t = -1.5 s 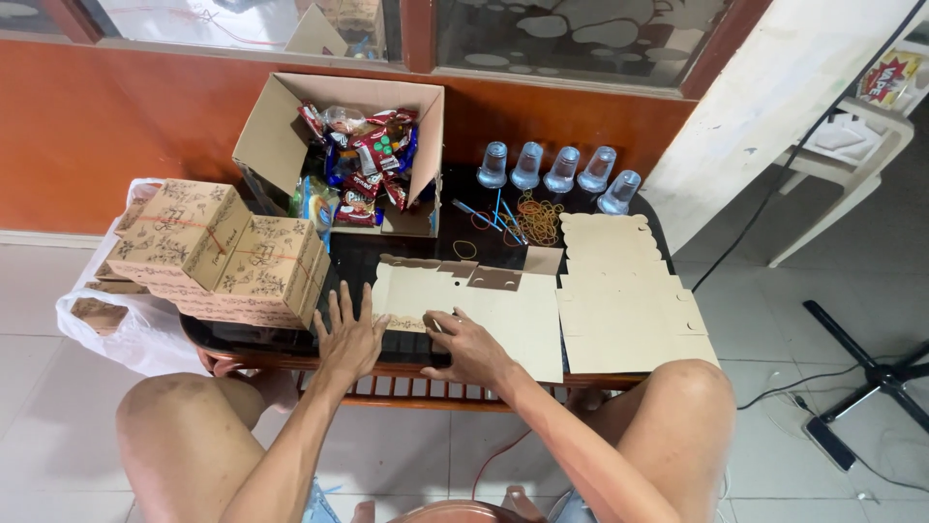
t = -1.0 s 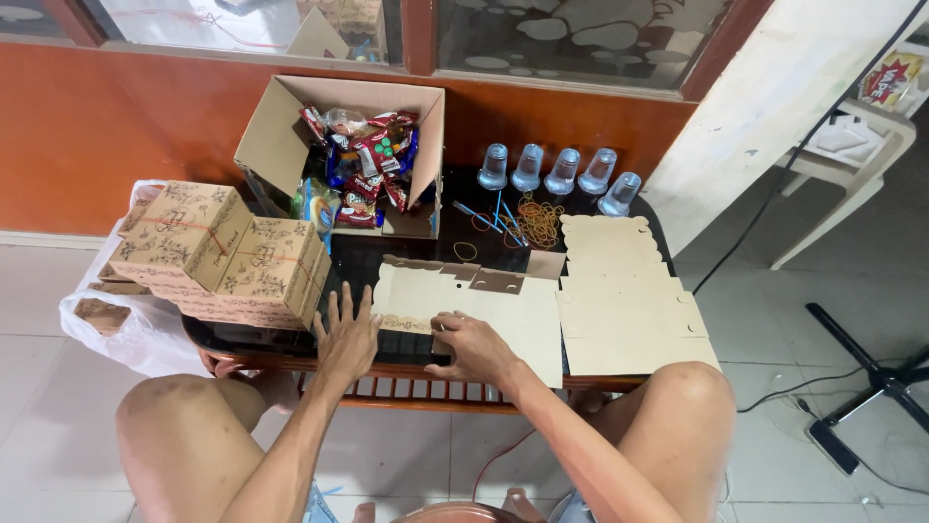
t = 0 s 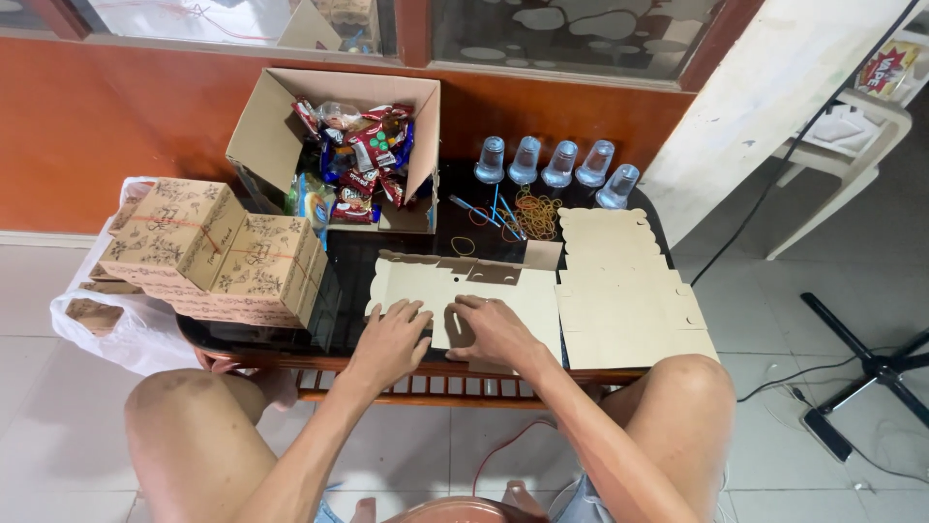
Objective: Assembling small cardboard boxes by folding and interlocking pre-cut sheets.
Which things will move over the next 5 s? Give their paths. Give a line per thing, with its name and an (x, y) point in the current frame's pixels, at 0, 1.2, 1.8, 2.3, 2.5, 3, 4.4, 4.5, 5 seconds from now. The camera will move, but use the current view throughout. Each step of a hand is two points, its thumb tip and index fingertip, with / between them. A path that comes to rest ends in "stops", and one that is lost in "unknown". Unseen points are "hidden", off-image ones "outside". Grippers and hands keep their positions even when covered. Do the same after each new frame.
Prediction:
left hand: (428, 341)/(431, 317) (436, 327)/(435, 316) (439, 321)/(434, 295) (442, 316)/(431, 273) (443, 316)/(432, 276) (442, 316)/(431, 282) (470, 381)/(469, 362) (471, 382)/(474, 348) (484, 387)/(474, 337)
right hand: (448, 356)/(450, 308) (464, 330)/(454, 300) (450, 318)/(447, 284) (445, 319)/(463, 282) (446, 317)/(463, 283) (469, 322)/(471, 287) (513, 332)/(510, 303) (514, 322)/(511, 294) (492, 316)/(502, 282)

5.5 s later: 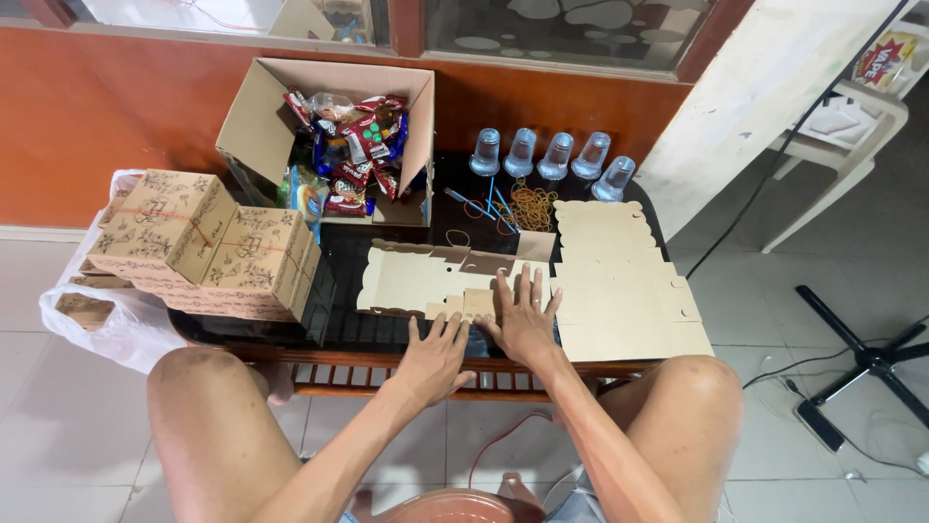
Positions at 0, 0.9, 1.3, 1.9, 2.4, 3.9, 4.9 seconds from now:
pre-cut cardboard box sheet: (456, 286) (438, 294) (434, 298) (432, 299) (434, 297) (495, 290) (485, 290)
left hand: (473, 375)/(466, 328) (459, 382)/(445, 335) (458, 385)/(457, 339) (458, 380)/(457, 337) (457, 379)/(456, 338) (437, 300)/(439, 260) (433, 321)/(427, 324)
right hand: (477, 316)/(499, 275) (510, 388)/(508, 306) (515, 373)/(506, 316) (491, 337)/(516, 284) (516, 345)/(536, 287) (463, 356)/(463, 358) (435, 364)/(438, 364)

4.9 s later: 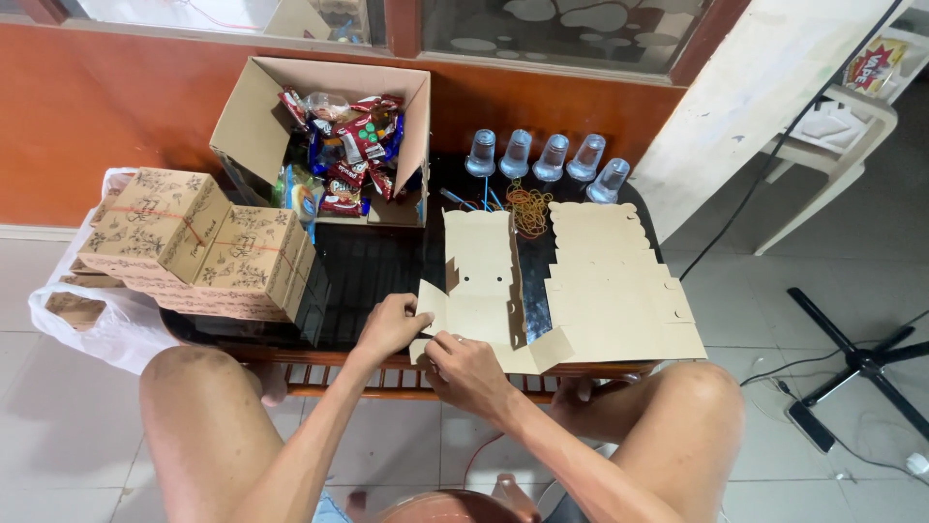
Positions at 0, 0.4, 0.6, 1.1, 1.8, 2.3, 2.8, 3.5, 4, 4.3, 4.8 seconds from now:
left hand: (429, 322)/(423, 325) (438, 311)/(438, 312) (432, 310)/(433, 314) (457, 329)/(451, 320) (454, 316)/(449, 320) (453, 317)/(449, 321) (453, 316)/(452, 320) (449, 315)/(451, 314) (445, 312)/(447, 316) (451, 321)/(449, 323) (450, 319)/(450, 322)
right hand: (431, 364)/(434, 364) (458, 323)/(466, 325) (468, 319)/(479, 327) (475, 310)/(484, 320) (464, 317)/(457, 303) (461, 316)/(457, 313) (463, 317)/(458, 313) (460, 322)/(458, 313) (469, 314)/(462, 306) (465, 315)/(458, 310) (461, 315)/(454, 311)

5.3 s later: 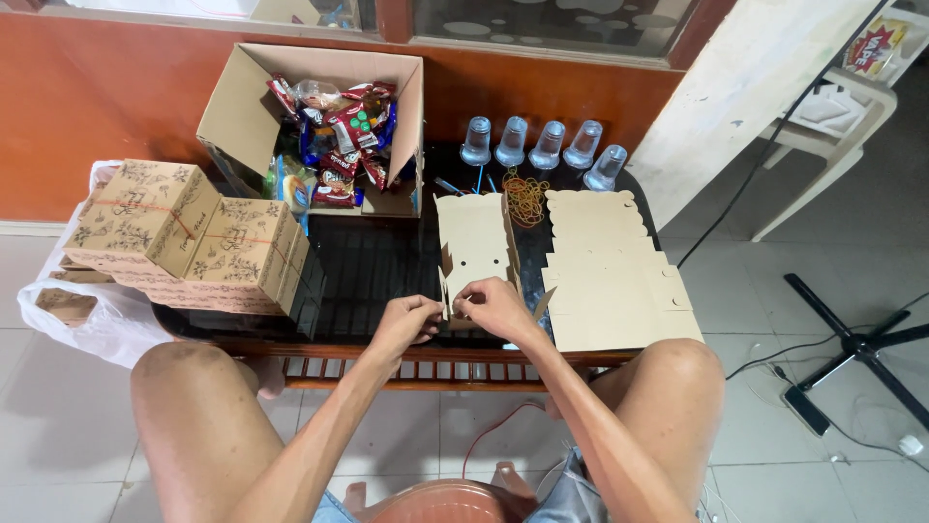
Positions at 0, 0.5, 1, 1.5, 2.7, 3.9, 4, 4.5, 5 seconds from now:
pre-cut cardboard box sheet: (479, 267) (480, 269) (479, 269) (480, 269) (474, 268) (454, 272) stops
left hand: (443, 307)/(444, 311) (442, 306)/(446, 310) (440, 303)/(445, 311) (435, 301)/(441, 308) (437, 314)/(424, 328) (482, 343)/(480, 335) (487, 358)/(486, 342) (481, 366)/(496, 343) (479, 372)/(500, 351)
right hand: (457, 303)/(452, 302) (452, 305)/(448, 302) (459, 304)/(453, 299) (466, 303)/(454, 300) (506, 305)/(522, 281) (487, 309)/(493, 305) (490, 311)/(495, 309) (496, 308)/(502, 307) (512, 305)/(514, 301)

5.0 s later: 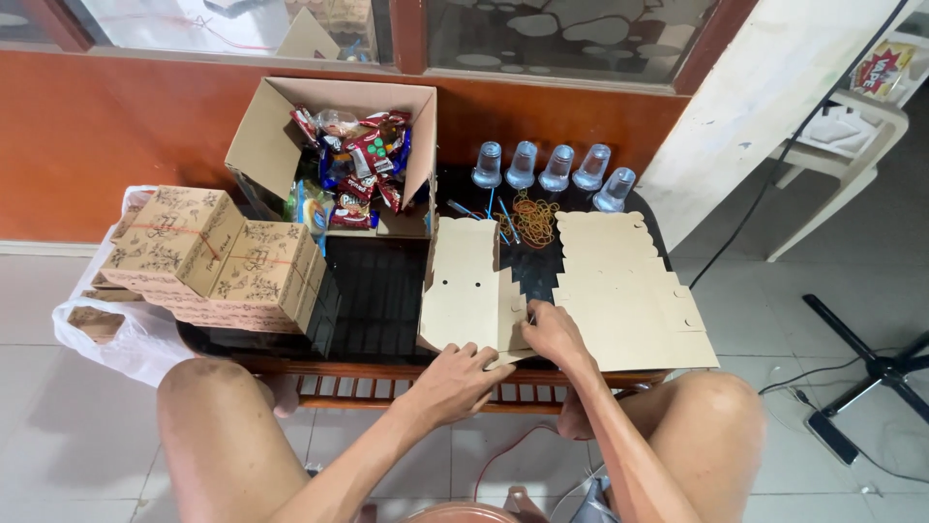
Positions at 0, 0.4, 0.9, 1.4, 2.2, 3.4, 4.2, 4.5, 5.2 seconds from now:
left hand: (489, 390)/(510, 369) (493, 395)/(510, 371) (492, 384)/(497, 358) (480, 356)/(489, 324) (486, 359)/(506, 330) (474, 347)/(482, 331) (473, 350)/(478, 339) stops
right hand: (522, 323)/(524, 320) (520, 319)/(518, 324) (519, 322)/(527, 328) (517, 310)/(531, 317) (513, 335)/(510, 317) (484, 330)/(497, 319) (486, 332)/(495, 327) stops

